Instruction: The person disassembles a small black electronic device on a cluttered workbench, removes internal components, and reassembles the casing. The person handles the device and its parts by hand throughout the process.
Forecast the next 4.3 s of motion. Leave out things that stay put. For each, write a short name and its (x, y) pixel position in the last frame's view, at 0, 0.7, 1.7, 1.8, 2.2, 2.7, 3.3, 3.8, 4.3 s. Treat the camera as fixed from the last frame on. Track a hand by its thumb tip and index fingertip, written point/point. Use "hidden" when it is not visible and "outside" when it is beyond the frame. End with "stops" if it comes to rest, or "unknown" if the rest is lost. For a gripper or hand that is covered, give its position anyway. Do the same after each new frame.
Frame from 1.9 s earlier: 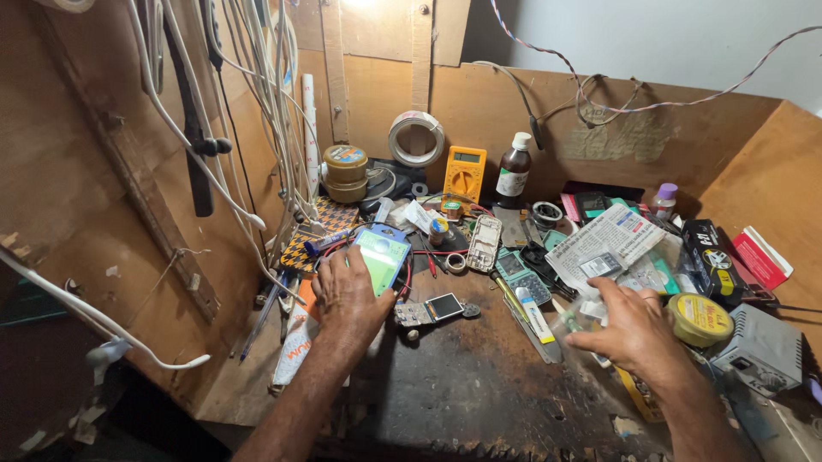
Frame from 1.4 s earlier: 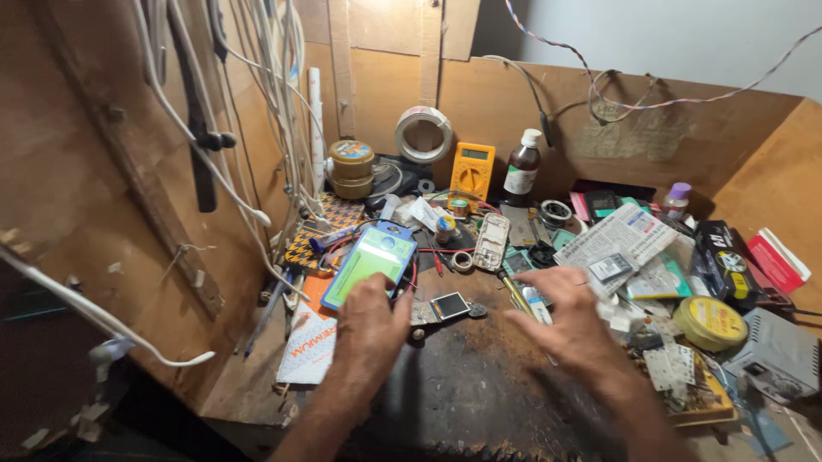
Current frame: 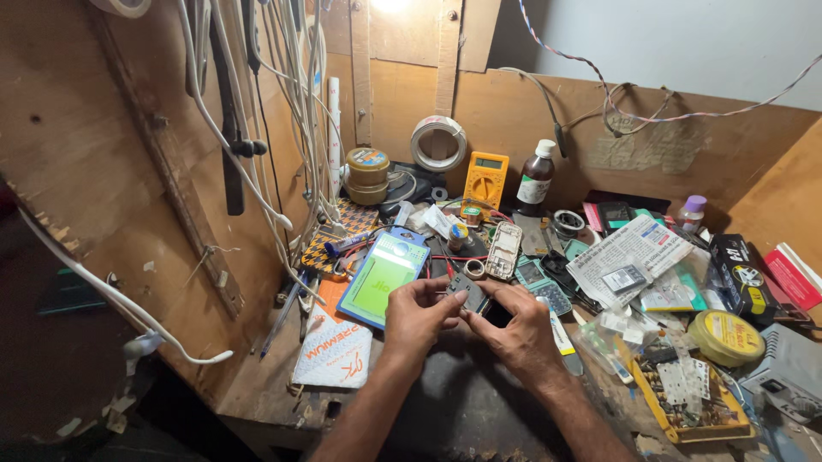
phone circuit board with screen: (478, 300) (483, 302) (484, 305) (485, 305) (484, 304) (483, 305) (484, 305) (510, 290) (580, 286)
left hand: (461, 293)/(451, 283) (458, 293)/(453, 285) (448, 284)/(434, 270) (447, 283)/(432, 270) (445, 280)/(432, 273) (448, 286)/(431, 274) (446, 280)/(431, 272) (457, 268)/(454, 262) (523, 259)/(518, 259)
right hand: (464, 316)/(476, 284) (468, 315)/(485, 285) (468, 318)/(485, 289) (467, 319)/(483, 290) (470, 318)/(483, 287) (470, 318)/(483, 289) (471, 318)/(484, 289) (492, 300)/(517, 276) (558, 283)/(591, 277)

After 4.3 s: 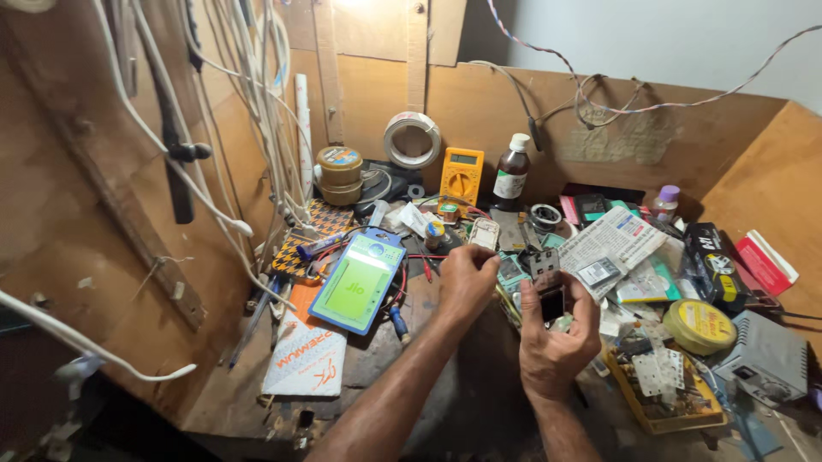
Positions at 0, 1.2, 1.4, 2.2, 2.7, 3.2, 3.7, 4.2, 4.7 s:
phone circuit board with screen: (548, 286) (573, 288) (575, 291) (567, 289) (556, 289) (527, 284) (442, 308) (436, 311) (435, 310)
black phone casing: hidden (518, 208) (506, 207) (455, 289) (442, 300) (440, 320) (431, 316) stops
folded newspaper: (608, 250) (584, 243) stops
left hand: (495, 259)/(491, 258) (509, 210)/(500, 211) (486, 195)/(477, 195) (449, 292)/(454, 286) (434, 320)/(428, 293) (406, 312)/(409, 285) (403, 328)/(405, 288) (402, 329)/(403, 292) (398, 323)/(402, 295)
right hand: (525, 284)/(558, 277) (553, 280)/(573, 289) (554, 282)/(576, 289) (546, 282)/(577, 289) (534, 285)/(568, 286) (506, 285)/(534, 271) (435, 330)/(441, 294) (426, 335)/(426, 298) (424, 336)/(426, 302)

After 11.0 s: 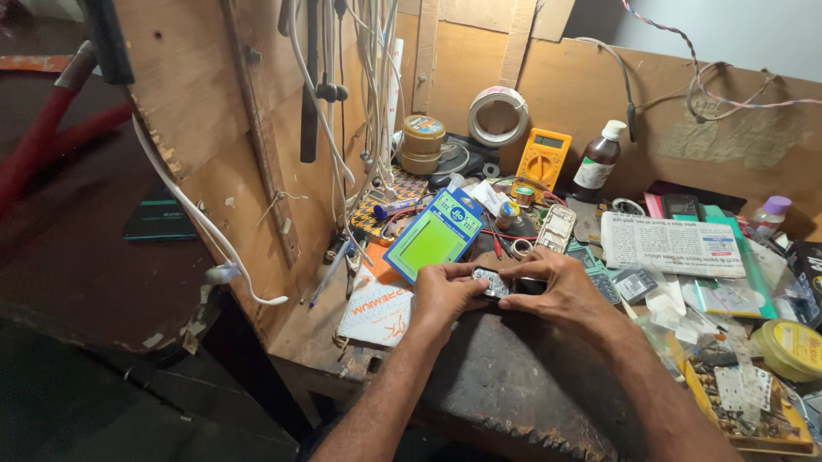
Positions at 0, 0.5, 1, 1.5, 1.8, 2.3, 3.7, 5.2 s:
right hand: (503, 308)/(503, 276) (513, 310)/(515, 265) (524, 305)/(525, 267) (491, 287)/(494, 281) (493, 289)/(497, 282) (498, 306)/(502, 271) (498, 304)/(495, 277) (482, 281)/(481, 281)

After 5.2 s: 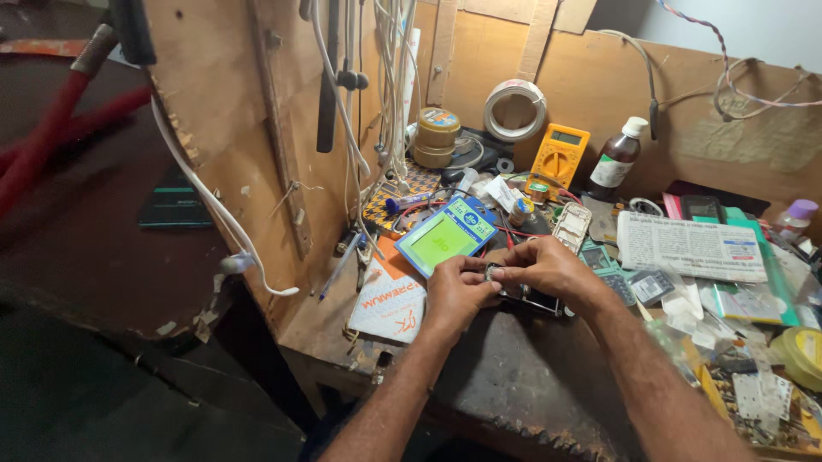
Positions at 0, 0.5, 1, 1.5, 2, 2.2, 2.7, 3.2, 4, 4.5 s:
phone circuit board with screen: (509, 275) (516, 280) (511, 277) (511, 277) (509, 278) (509, 277) (510, 278) (520, 279) (535, 262) (528, 266)
black phone casing: (524, 294) (525, 290) (515, 287) (513, 285) (512, 283) (512, 282) (513, 281) (523, 284) (536, 267) (529, 270)
left hand: (497, 285)/(489, 267) (481, 262)/(494, 262) (485, 270)/(495, 260) (484, 270)/(492, 262) (488, 274)/(493, 262) (490, 274)/(492, 262) (489, 277)/(491, 262) (486, 272)/(488, 259) (496, 266)/(499, 247) (496, 262)/(492, 241)
right hand: (495, 277)/(493, 277) (502, 271)/(503, 268) (491, 277)/(499, 271) (488, 279)/(499, 266) (495, 279)/(499, 271) (494, 277)/(499, 269) (495, 270)/(507, 250) (433, 395)/(440, 399) (611, 332)/(684, 272) (572, 304)/(584, 274)

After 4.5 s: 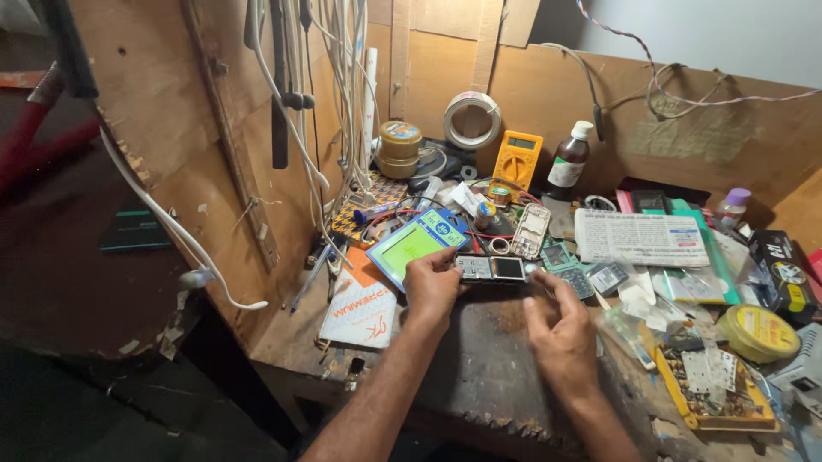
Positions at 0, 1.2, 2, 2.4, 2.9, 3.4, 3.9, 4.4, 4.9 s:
phone circuit board with screen: (491, 268) (496, 276) (489, 284) (488, 283) (485, 282) (483, 279) (470, 281) (469, 284) (476, 285)
black phone casing: (492, 272) (498, 279) (492, 285) (490, 285) (488, 284) (486, 283) (473, 290) (487, 279) (491, 284)
left hand: (461, 267)/(456, 247) (480, 278)/(476, 277) (488, 308)/(470, 274) (489, 300)/(477, 259) (484, 300)/(474, 256) (483, 303)/(469, 256) (450, 266)/(441, 243) (479, 293)/(465, 251) (484, 302)/(470, 258)
right hand: (529, 300)/(539, 271) (513, 264)/(506, 270) (541, 273)/(538, 274) (509, 281)/(521, 274) (499, 283)/(513, 274) (508, 267)/(508, 266) (480, 285)/(491, 266) (533, 270)/(535, 267) (512, 266)/(526, 266)

